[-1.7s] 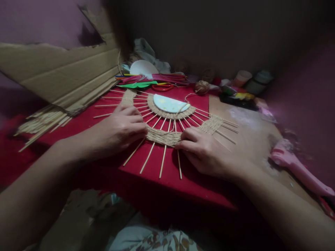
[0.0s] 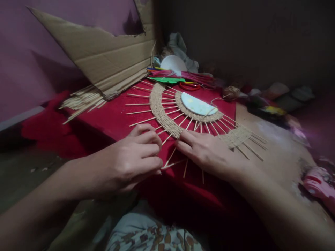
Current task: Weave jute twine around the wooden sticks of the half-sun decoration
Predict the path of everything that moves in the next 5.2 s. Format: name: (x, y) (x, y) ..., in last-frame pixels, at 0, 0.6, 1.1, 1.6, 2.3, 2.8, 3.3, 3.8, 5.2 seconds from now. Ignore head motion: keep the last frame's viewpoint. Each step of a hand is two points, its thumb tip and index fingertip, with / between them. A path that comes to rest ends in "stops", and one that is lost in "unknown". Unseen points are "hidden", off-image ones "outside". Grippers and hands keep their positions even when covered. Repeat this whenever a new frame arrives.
half-sun decoration of sticks and jute: (193, 122) (194, 122) (194, 120) (193, 117) stops
jute twine strand: hidden (162, 150) (168, 116) (157, 115) (152, 122) (150, 123) (143, 133) (135, 137) (151, 105)
right hand: (178, 148)/(179, 152) (182, 145)/(180, 150) (178, 143)/(175, 130) (168, 165)/(167, 128) (169, 167)/(169, 127) (171, 168)/(167, 127) (165, 128)/(160, 127) (156, 129)/(157, 131) (185, 142)/(175, 131)

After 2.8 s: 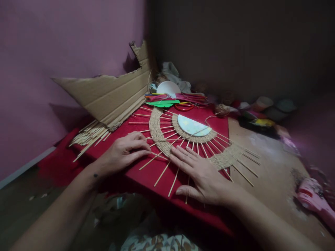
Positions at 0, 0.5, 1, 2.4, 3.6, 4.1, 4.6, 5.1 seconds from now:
half-sun decoration of sticks and jute: (189, 142) (190, 143) (190, 143) (190, 141) (196, 140) (199, 140) (199, 144) (198, 145)
jute twine strand: (152, 152) (146, 163) (140, 168) (152, 132) (163, 149) (161, 146) (158, 146) (155, 150)
left hand: (149, 151)/(150, 154) (139, 162)/(146, 163) (133, 169)/(138, 171) (149, 140)/(148, 143) (162, 152)/(163, 150) (157, 146)/(157, 147) (157, 146)/(157, 147) (153, 150)/(153, 151)
right hand: (175, 197)/(168, 155) (166, 155)/(161, 154) (157, 156)/(159, 156) (185, 166)/(176, 156) (198, 159)/(194, 139) (199, 159)/(194, 140) (172, 146)/(169, 151) (163, 148)/(164, 150)

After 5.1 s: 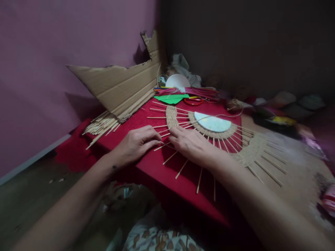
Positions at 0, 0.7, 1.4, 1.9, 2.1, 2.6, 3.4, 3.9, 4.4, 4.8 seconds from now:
jute twine strand: (163, 142) (152, 142) (176, 115) (166, 116) (159, 124) (154, 127) (150, 129) (150, 128) (145, 134) (143, 135)
left hand: (161, 142)/(161, 143) (147, 142)/(149, 145) (172, 127)/(169, 130) (163, 119)/(164, 121) (157, 120)/(158, 122) (153, 126)/(153, 128) (147, 127)/(148, 129) (148, 126)/(149, 128) (140, 133)/(143, 136) (140, 135)/(143, 137)
right hand: (171, 141)/(171, 144) (174, 138)/(174, 143) (181, 150)/(182, 157) (181, 140)/(178, 144) (177, 137)/(174, 139) (167, 132)/(167, 134) (170, 133)/(170, 135) stops

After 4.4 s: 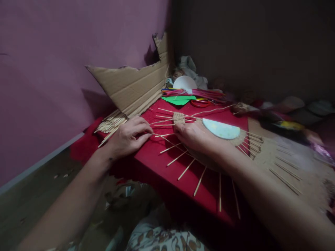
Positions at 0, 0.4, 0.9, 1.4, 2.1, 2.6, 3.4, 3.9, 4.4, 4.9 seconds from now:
half-sun decoration of sticks and jute: (217, 146) (217, 146) (217, 146) (218, 144) (219, 142) (216, 139) (214, 126) (215, 127) stops
jute twine strand: (155, 134) (153, 135) (175, 116) (178, 106) (188, 102) (186, 109) (184, 108) (181, 104) (175, 108) (169, 111)
left hand: (151, 133)/(153, 136) (151, 134)/(152, 136) (171, 118)/(170, 121) (175, 108)/(176, 111) (186, 104)/(184, 105) (187, 112)/(180, 114) (185, 111)/(179, 114) (180, 107)/(178, 110) unknown
right hand: (179, 133)/(179, 136) (179, 133)/(178, 135) (178, 135)/(178, 138) (184, 158)/(178, 138) (183, 157)/(178, 136) (190, 168)/(189, 138) (200, 165)/(199, 139) (199, 159)/(202, 133) (196, 159)/(200, 133) (178, 119)/(173, 119)

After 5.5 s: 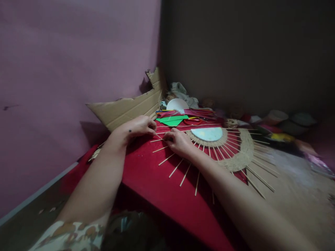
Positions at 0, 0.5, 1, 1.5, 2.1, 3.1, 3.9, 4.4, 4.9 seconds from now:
jute twine strand: (158, 135) (155, 140) (152, 143) (152, 140) (163, 126) (163, 123) (155, 125) (164, 122) (172, 120)
left hand: (157, 134)/(152, 135) (153, 141)/(150, 141) (150, 143)/(149, 144) (147, 143)/(146, 145) (162, 127)/(161, 128) (162, 127)/(162, 128) (153, 130)/(153, 131) (164, 127)/(161, 128) (171, 124)/(172, 122)
right hand: (167, 141)/(163, 140) (164, 141)/(164, 140) (165, 139)/(165, 140) (165, 137)/(165, 139) (165, 136)/(165, 139) (166, 131)/(163, 133) (170, 124)/(166, 124) (169, 129)/(166, 130) (168, 131)/(167, 134)

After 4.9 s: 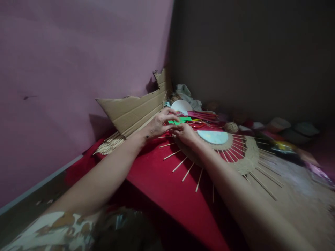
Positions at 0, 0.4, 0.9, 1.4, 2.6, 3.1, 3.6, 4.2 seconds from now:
jute twine strand: (176, 121) (183, 125) (183, 134) (181, 139) (171, 142) (170, 142) (166, 142) (165, 139)
left hand: (175, 124)/(176, 123) (169, 130)/(169, 132) (170, 131)/(170, 132) (170, 132)/(172, 131) (169, 141)/(171, 142) (168, 141)/(171, 143) (162, 145)/(167, 143) (162, 144)/(167, 145)
right hand: (171, 131)/(170, 134) (178, 130)/(175, 132) (176, 142)/(173, 144) (176, 147)/(173, 149) (161, 153)/(153, 155) (159, 155)/(155, 156) (164, 150)/(158, 154) (168, 144)/(166, 146)

